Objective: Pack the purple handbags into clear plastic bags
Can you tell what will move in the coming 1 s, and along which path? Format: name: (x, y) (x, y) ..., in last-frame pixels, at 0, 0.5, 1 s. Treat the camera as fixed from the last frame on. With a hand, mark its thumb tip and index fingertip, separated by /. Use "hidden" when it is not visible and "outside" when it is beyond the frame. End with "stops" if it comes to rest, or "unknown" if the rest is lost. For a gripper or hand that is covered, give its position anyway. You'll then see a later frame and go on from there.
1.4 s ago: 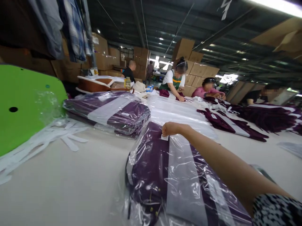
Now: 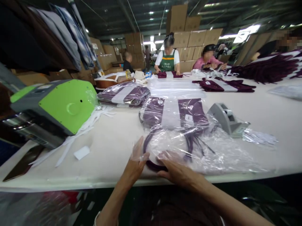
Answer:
left hand: (148, 151)/(143, 138) (152, 160)/(153, 157) (168, 171)/(163, 155)
right hand: (158, 175)/(154, 163) (177, 166)/(173, 163) (172, 166)/(165, 157)

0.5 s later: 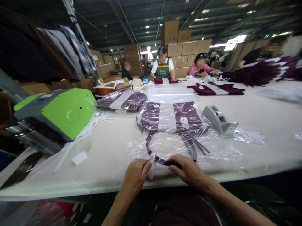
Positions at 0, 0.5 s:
left hand: (148, 161)/(149, 159) (163, 172)/(158, 156)
right hand: (171, 166)/(168, 164) (166, 166)/(160, 158)

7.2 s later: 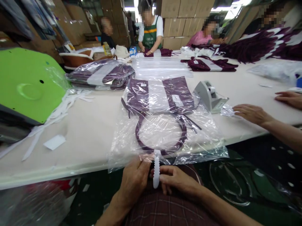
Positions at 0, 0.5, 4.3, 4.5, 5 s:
clear plastic bag: (160, 116) (161, 115) (162, 111) (165, 110) (165, 112)
left hand: (149, 164)/(154, 155) (154, 150)/(153, 149) (121, 118)/(118, 134) (151, 93)/(148, 102) (149, 96)/(149, 99)
right hand: (160, 177)/(154, 177) (169, 160)/(173, 169) (139, 117)/(135, 115) (158, 94)/(147, 102) (155, 108)/(155, 101)

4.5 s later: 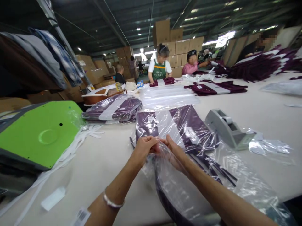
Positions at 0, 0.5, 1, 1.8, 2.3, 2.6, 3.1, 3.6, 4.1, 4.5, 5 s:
piece of clear tape: hidden hidden hidden hidden hidden hidden (247, 131) (260, 130) (227, 147) (165, 146) (167, 148)
left hand: (159, 138)/(156, 147) (157, 137)/(157, 138) (148, 150)/(146, 152) (131, 149)/(128, 155) (163, 156)/(164, 148) (166, 158)/(167, 148) (165, 159)/(166, 148) (165, 159)/(165, 149) (165, 158)/(166, 148) (166, 159)/(167, 149) (167, 160)/(167, 150)
right hand: (166, 135)/(155, 142) (165, 148)/(163, 139) (167, 145)/(168, 144) (169, 143)/(167, 145) (171, 143)/(170, 145) (193, 134)/(190, 134) (246, 128)/(245, 133) (262, 127)/(261, 132) (231, 147)/(233, 152) (166, 144)/(171, 148) (168, 150)/(179, 147)

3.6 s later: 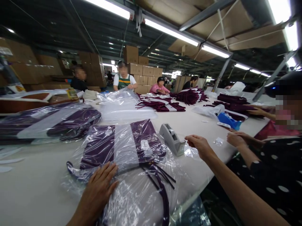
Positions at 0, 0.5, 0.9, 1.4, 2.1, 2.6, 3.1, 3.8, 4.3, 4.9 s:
purple handbag: (125, 148) (125, 148) (125, 148) (125, 148) (125, 148) (125, 151) (129, 139) (122, 144) (118, 143) (117, 143)
clear plastic bag: (128, 167) (128, 167) (128, 167) (128, 167) (128, 167) (127, 173) (127, 160) (121, 162) (117, 162) (116, 160)
white barcode sticker: (108, 132) (108, 132) (108, 132) (108, 132) (108, 132) (107, 133) (119, 122) (110, 125) stops
piece of clear tape: (184, 139) (167, 155) (117, 164) (121, 166) hidden hidden hidden hidden hidden hidden
left hand: (115, 181)/(118, 168) (115, 180)/(118, 167) (116, 181)/(119, 168) (118, 182)/(119, 169) (105, 177)/(102, 161) (85, 169)/(79, 166) (82, 149)/(77, 142) (54, 219)/outside (53, 222)/outside (50, 223)/outside
right hand: (184, 138)/(185, 141) (168, 155)/(170, 159) (118, 162)/(123, 165) (121, 168)/(133, 162) (153, 145)/(158, 141) (155, 151)/(159, 150) (150, 166)/(153, 165) outside (72, 220)/(63, 218) outside

